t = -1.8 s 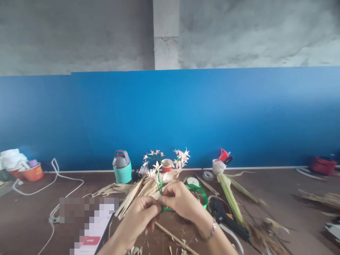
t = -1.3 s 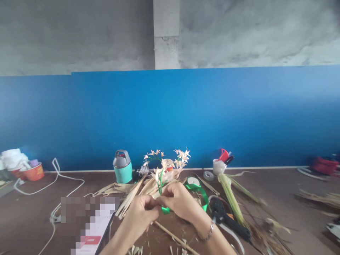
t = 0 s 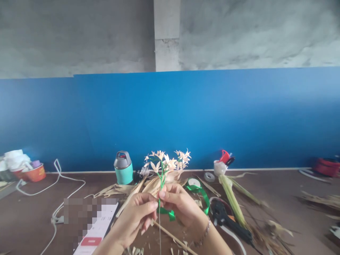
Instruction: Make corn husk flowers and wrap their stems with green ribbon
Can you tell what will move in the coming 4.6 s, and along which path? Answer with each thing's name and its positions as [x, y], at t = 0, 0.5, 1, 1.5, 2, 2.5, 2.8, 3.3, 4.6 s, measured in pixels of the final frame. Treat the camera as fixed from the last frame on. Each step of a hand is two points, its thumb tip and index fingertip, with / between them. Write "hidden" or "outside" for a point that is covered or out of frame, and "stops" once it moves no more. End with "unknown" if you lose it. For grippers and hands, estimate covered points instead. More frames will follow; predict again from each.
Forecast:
corn husk flower sprig with green-wrapped stem: [162, 177] [159, 177] [159, 178] [158, 183] [161, 183] [167, 183] [165, 186] [157, 185] [160, 180]
left hand: [160, 202]/[156, 211] [160, 199]/[157, 209] [158, 209]/[158, 209] [155, 215]/[158, 219] [162, 217]/[162, 221] [162, 214]/[163, 224] [168, 222]/[166, 227] [165, 207]/[162, 213] [165, 205]/[161, 214]
right hand: [159, 193]/[162, 202] [155, 190]/[161, 198] [155, 194]/[160, 202] [159, 204]/[161, 210] [161, 205]/[165, 209] [169, 209]/[170, 213] [168, 216]/[168, 216] [161, 202]/[165, 207] [162, 197]/[162, 204]

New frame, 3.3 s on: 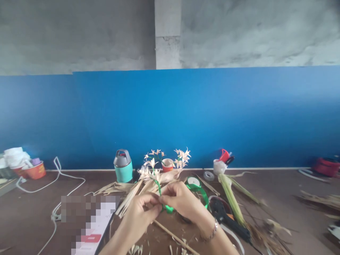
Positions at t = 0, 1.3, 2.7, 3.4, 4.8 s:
right hand: [160, 200]/[164, 205] [161, 195]/[161, 202] [155, 199]/[164, 205] [160, 197]/[154, 199] [158, 201]/[160, 206]

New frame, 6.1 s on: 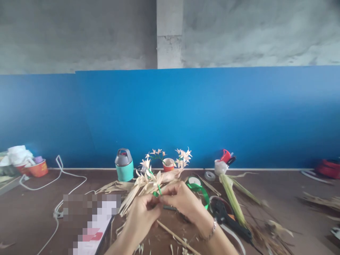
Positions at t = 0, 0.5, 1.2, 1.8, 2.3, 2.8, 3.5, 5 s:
corn husk flower sprig with green-wrapped stem: [155, 183] [158, 180] [162, 183] [160, 181] [156, 177] [162, 178] [159, 178] [133, 171]
left hand: [165, 203]/[160, 212] [168, 206]/[159, 214] [167, 213]/[167, 219] [164, 205]/[160, 214] [165, 204]/[160, 213] [163, 208]/[161, 215] [167, 206]/[162, 215] [154, 188]/[152, 198]

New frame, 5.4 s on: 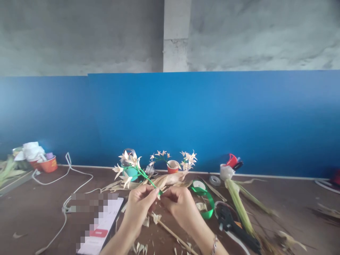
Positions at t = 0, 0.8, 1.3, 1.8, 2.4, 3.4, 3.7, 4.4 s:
corn husk flower sprig with green-wrapped stem: [138, 171] [148, 169] [150, 164] [151, 163] [152, 163] [149, 162] [145, 163] [151, 177]
left hand: [160, 188]/[157, 199] [162, 188]/[160, 199] [161, 189]/[159, 200] [161, 189]/[159, 200] [161, 189]/[158, 200] [159, 187]/[157, 198] [159, 186]/[157, 197] [170, 200]/[167, 212]
right hand: [164, 199]/[160, 205] [162, 200]/[161, 207] [158, 196]/[160, 207] [158, 198]/[159, 207] [157, 198]/[160, 207] [161, 199]/[161, 208] [163, 197]/[161, 205] [188, 199]/[183, 199]

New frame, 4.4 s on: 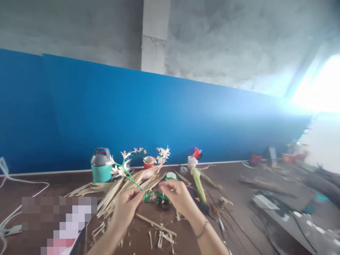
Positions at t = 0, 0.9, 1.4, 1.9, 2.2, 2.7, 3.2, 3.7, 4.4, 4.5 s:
corn husk flower sprig with green-wrapped stem: [126, 174] [132, 185] [134, 195] hidden hidden hidden hidden hidden hidden hidden
green ribbon with spool: [171, 178] [171, 178] [171, 178] [171, 189] [172, 190] [167, 191] [168, 197] [168, 197] [164, 198] [164, 198]
black hot glue gun: [198, 201] [198, 201] [198, 201] [198, 201] [198, 201] [198, 201] [198, 201] [198, 201] [195, 190] [198, 187]
left hand: [145, 191]/[141, 202] [151, 207]/[148, 217] [156, 213]/[158, 217] [148, 203]/[155, 204] [147, 205]/[150, 213] [144, 195]/[145, 198] [142, 196]/[146, 198] [141, 195]/[144, 199] stops
right hand: [161, 187]/[156, 188] [154, 209]/[148, 207] [160, 206]/[153, 207] [159, 204]/[152, 207] [158, 206]/[151, 210] [154, 204]/[154, 194] [150, 209]/[154, 219] [155, 210]/[154, 210] [197, 198]/[196, 200] [197, 195]/[196, 197]

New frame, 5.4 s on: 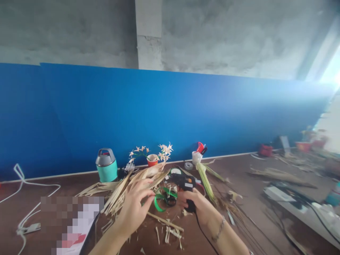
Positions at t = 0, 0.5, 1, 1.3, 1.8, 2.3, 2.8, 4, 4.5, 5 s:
black hot glue gun: [184, 184] [176, 189] [188, 183] [188, 190] [168, 207] [167, 207] [167, 207] [167, 207] [168, 207] [169, 205]
left hand: [151, 194]/[154, 198] [154, 200]/[159, 204] [149, 197]/[153, 201] [145, 193]/[149, 197] stops
right hand: [179, 195]/[181, 196] [174, 202]/[172, 201] [181, 188]/[185, 196] [181, 191]/[182, 187] [166, 213]/[167, 213] [166, 213]/[168, 213] [167, 213]/[169, 214] stops

